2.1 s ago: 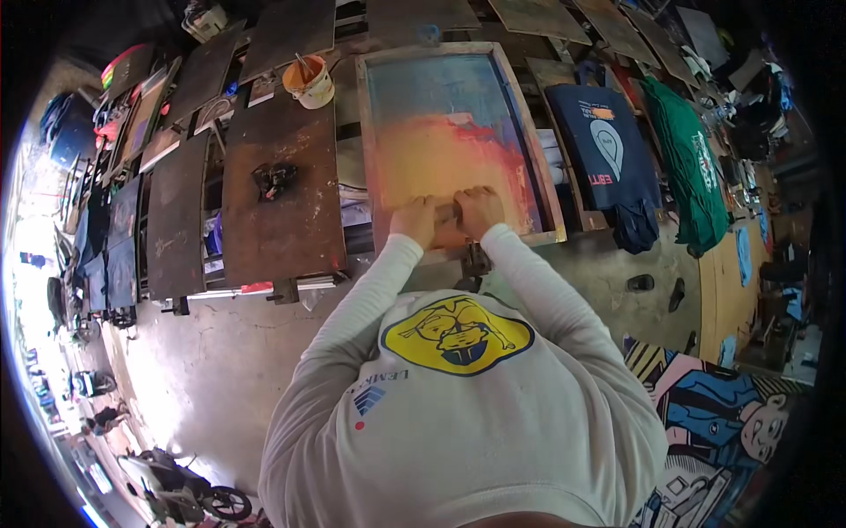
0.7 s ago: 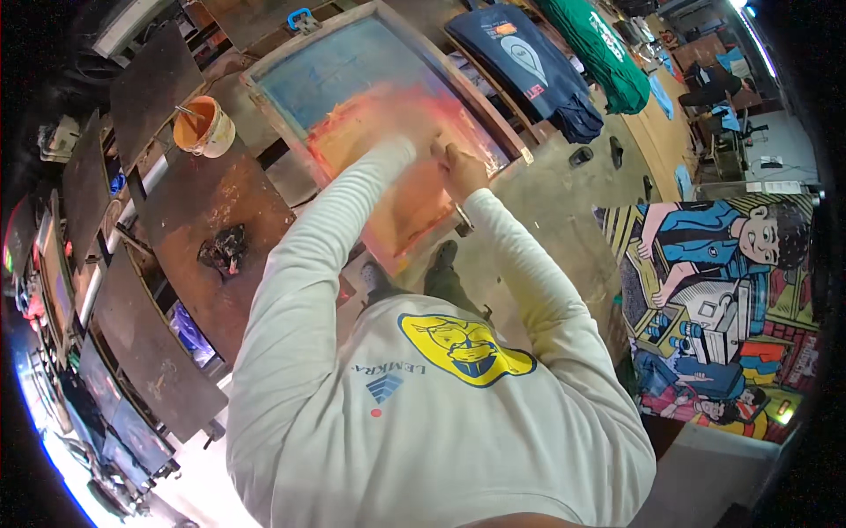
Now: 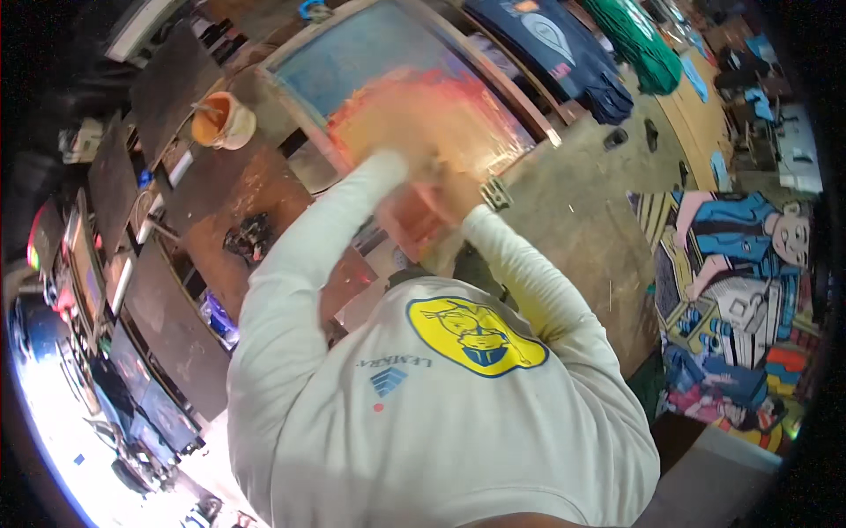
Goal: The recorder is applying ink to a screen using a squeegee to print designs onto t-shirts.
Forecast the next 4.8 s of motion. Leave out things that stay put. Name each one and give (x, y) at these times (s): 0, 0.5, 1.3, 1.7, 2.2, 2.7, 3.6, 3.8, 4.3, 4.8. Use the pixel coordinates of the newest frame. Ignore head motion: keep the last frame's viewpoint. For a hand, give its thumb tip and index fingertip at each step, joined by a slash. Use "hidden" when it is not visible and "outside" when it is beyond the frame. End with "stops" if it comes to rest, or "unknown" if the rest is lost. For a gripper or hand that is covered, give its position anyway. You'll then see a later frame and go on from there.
wooden squeegee: (423, 169) (407, 184) (546, 150) (582, 144) (530, 113) (478, 104) (471, 115) (470, 110) (427, 123) (406, 136)
left hand: (422, 167)/(422, 163) (396, 182)/(402, 172) (484, 154)/(489, 133) (503, 144)/(502, 132) (451, 192)/(433, 180) (463, 108)/(452, 87) (477, 92)/(468, 96) (474, 89)/(465, 93) (449, 126)/(425, 105) (399, 153)/(383, 143)
right hand: (429, 188)/(444, 175) (413, 200)/(420, 195) (533, 176)/(543, 165) (584, 167)/(580, 158) (546, 132)/(535, 119) (494, 123)/(495, 103) (474, 140)/(483, 125) (473, 137)/(481, 125) (440, 124)/(430, 115) (422, 117)/(416, 112)

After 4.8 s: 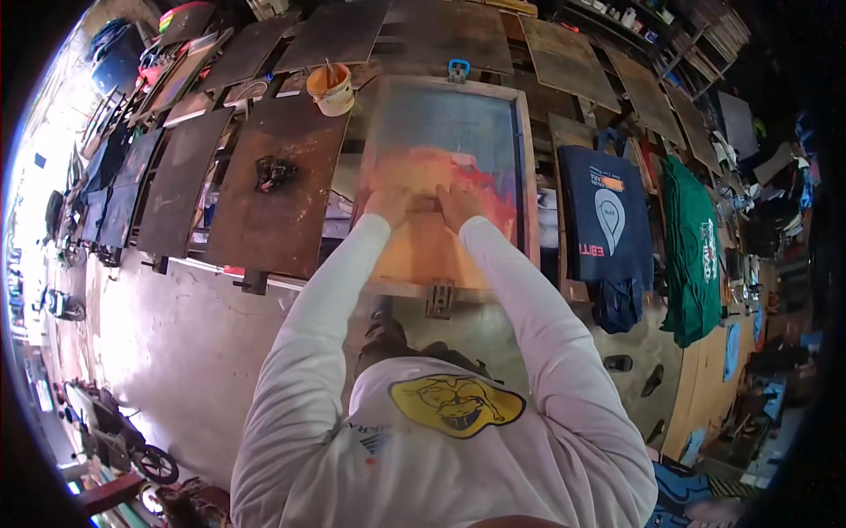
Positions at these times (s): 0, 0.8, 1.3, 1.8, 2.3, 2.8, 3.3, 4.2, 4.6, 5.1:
wooden squeegee: (423, 203) (428, 167) (420, 189) (410, 230) (426, 167) (416, 171) (411, 220) (410, 168) (410, 242) (411, 162)
left hand: (409, 212)/(404, 195) (418, 169)/(415, 157) (416, 193)/(409, 167) (401, 243)/(384, 224) (415, 184)/(406, 164) (406, 177)/(399, 155) (399, 231)/(382, 214) (403, 176)/(389, 157) (393, 252)/(383, 228) (405, 170)/(396, 150)
right hand: (444, 199)/(445, 192) (437, 181)/(450, 178) (438, 201)/(449, 191) (433, 240)/(437, 232) (439, 182)/(450, 176) (437, 174)/(443, 172) (428, 224)/(439, 218) (429, 171)/(435, 168) (431, 243)/(437, 235) (432, 168)/(437, 166)

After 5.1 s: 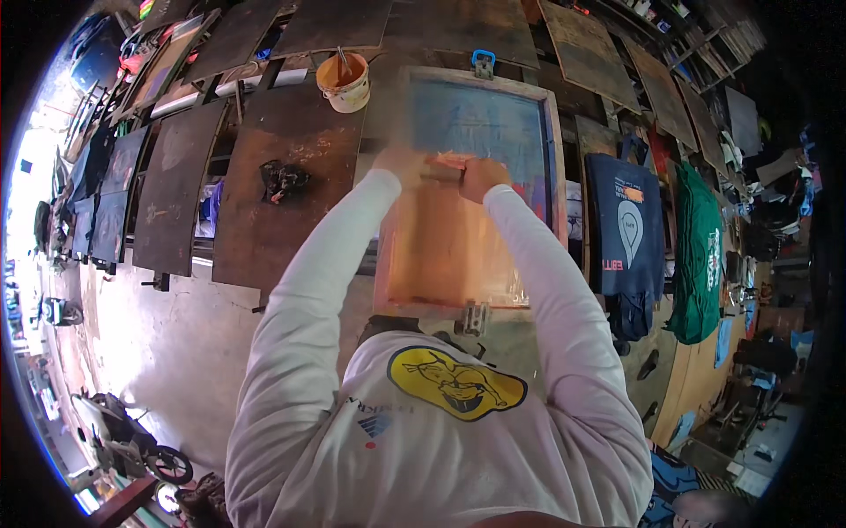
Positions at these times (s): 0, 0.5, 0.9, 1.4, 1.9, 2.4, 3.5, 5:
wooden squeegee: (443, 172) (431, 213) (441, 253) (444, 169) (439, 208) (436, 270) (422, 191) (418, 187)
left hand: (439, 184)/(427, 158) (420, 223)/(405, 203) (428, 266)/(417, 243) (437, 182)/(419, 164) (432, 216)/(416, 197) (419, 277)/(408, 260) (435, 228)/(417, 208) (416, 205)/(403, 201)
right hand: (465, 180)/(469, 175) (451, 211)/(461, 208) (459, 264)/(470, 251) (462, 176)/(470, 173) (459, 210)/(468, 205) (456, 283)/(464, 269) (428, 171)/(419, 167) (436, 168)/(436, 165)

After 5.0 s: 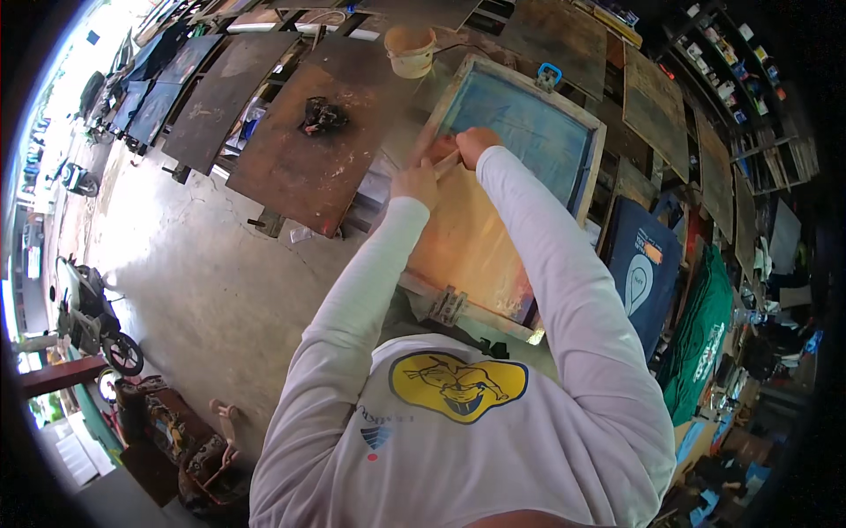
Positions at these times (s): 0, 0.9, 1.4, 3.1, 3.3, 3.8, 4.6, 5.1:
wooden squeegee: (444, 162) (487, 167) (458, 223) (451, 220) (481, 173) (447, 235) (450, 226) (453, 218)
left hand: (435, 177)/(424, 169) (468, 172)/(472, 150) (437, 206)/(443, 197) (436, 211)/(435, 200) (466, 166)/(468, 150) (427, 240)/(427, 208) (433, 227)/(435, 205) (428, 216)/(434, 189)
right hand: (468, 152)/(468, 150) (495, 187)/(505, 187) (478, 239)/(488, 240) (472, 232)/(480, 234) (497, 189)/(507, 189) (467, 252)/(476, 249) (471, 240)/(481, 242) (469, 232)/(478, 234)

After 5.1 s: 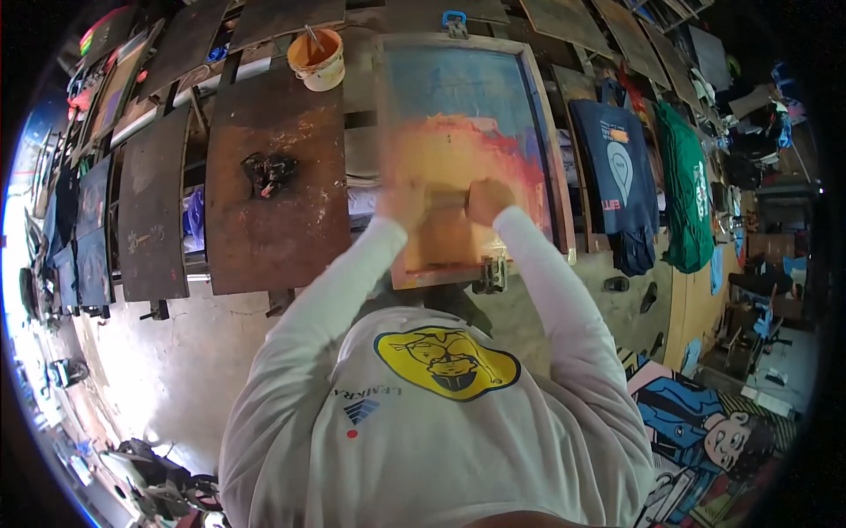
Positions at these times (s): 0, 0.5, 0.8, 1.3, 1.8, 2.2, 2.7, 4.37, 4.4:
wooden squeegee: (448, 198) (479, 151) (471, 189) (464, 145) (473, 229) (498, 158) (466, 222) (475, 202) (467, 198)
left hand: (425, 209)/(416, 182) (480, 158)/(470, 141) (458, 194)/(445, 173) (456, 158)/(446, 126) (461, 234)/(444, 217) (483, 152)/(481, 138) (454, 219)/(453, 195) (472, 194)/(485, 182) (457, 192)/(470, 179)
right hand: (469, 203)/(476, 199) (497, 156)/(503, 154) (494, 197)/(498, 194) (485, 151)/(483, 140) (492, 237)/(501, 232) (512, 173)/(518, 171) (478, 242)/(485, 245) (476, 229)/(485, 221) (464, 227)/(473, 219)

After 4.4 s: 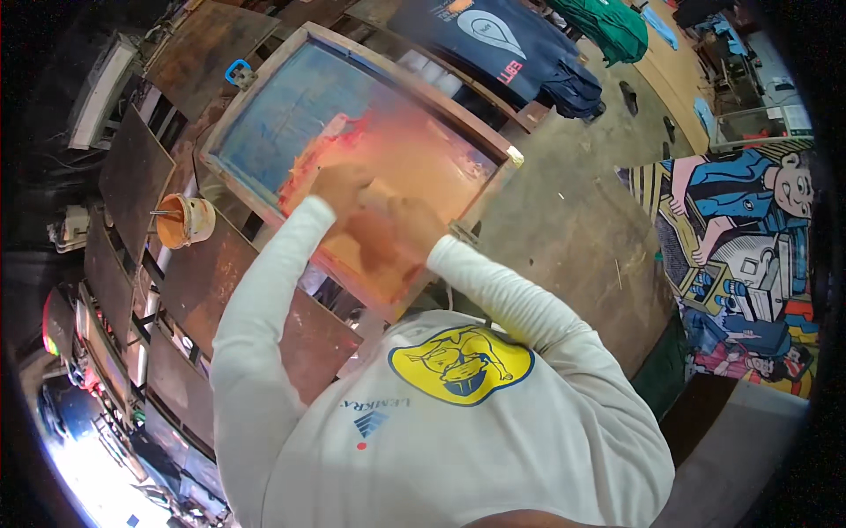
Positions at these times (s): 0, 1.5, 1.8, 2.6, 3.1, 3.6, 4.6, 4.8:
wooden squeegee: (377, 201) (342, 197) (375, 238) (393, 259) (376, 240) (366, 213) (392, 248) (404, 251)
left hand: (366, 203)/(364, 184) (332, 189)/(324, 178) (366, 254)/(349, 241) (379, 269)/(370, 262) (351, 253)/(351, 250) (368, 231)/(341, 219) (385, 264)/(365, 246) (399, 266)/(381, 253)
right hand: (397, 226)/(397, 211) (367, 188)/(355, 174) (394, 233)/(382, 225) (413, 249)/(400, 239) (403, 242)/(385, 230) (390, 219)/(363, 198) (406, 232)/(384, 225) (425, 239)/(398, 234)

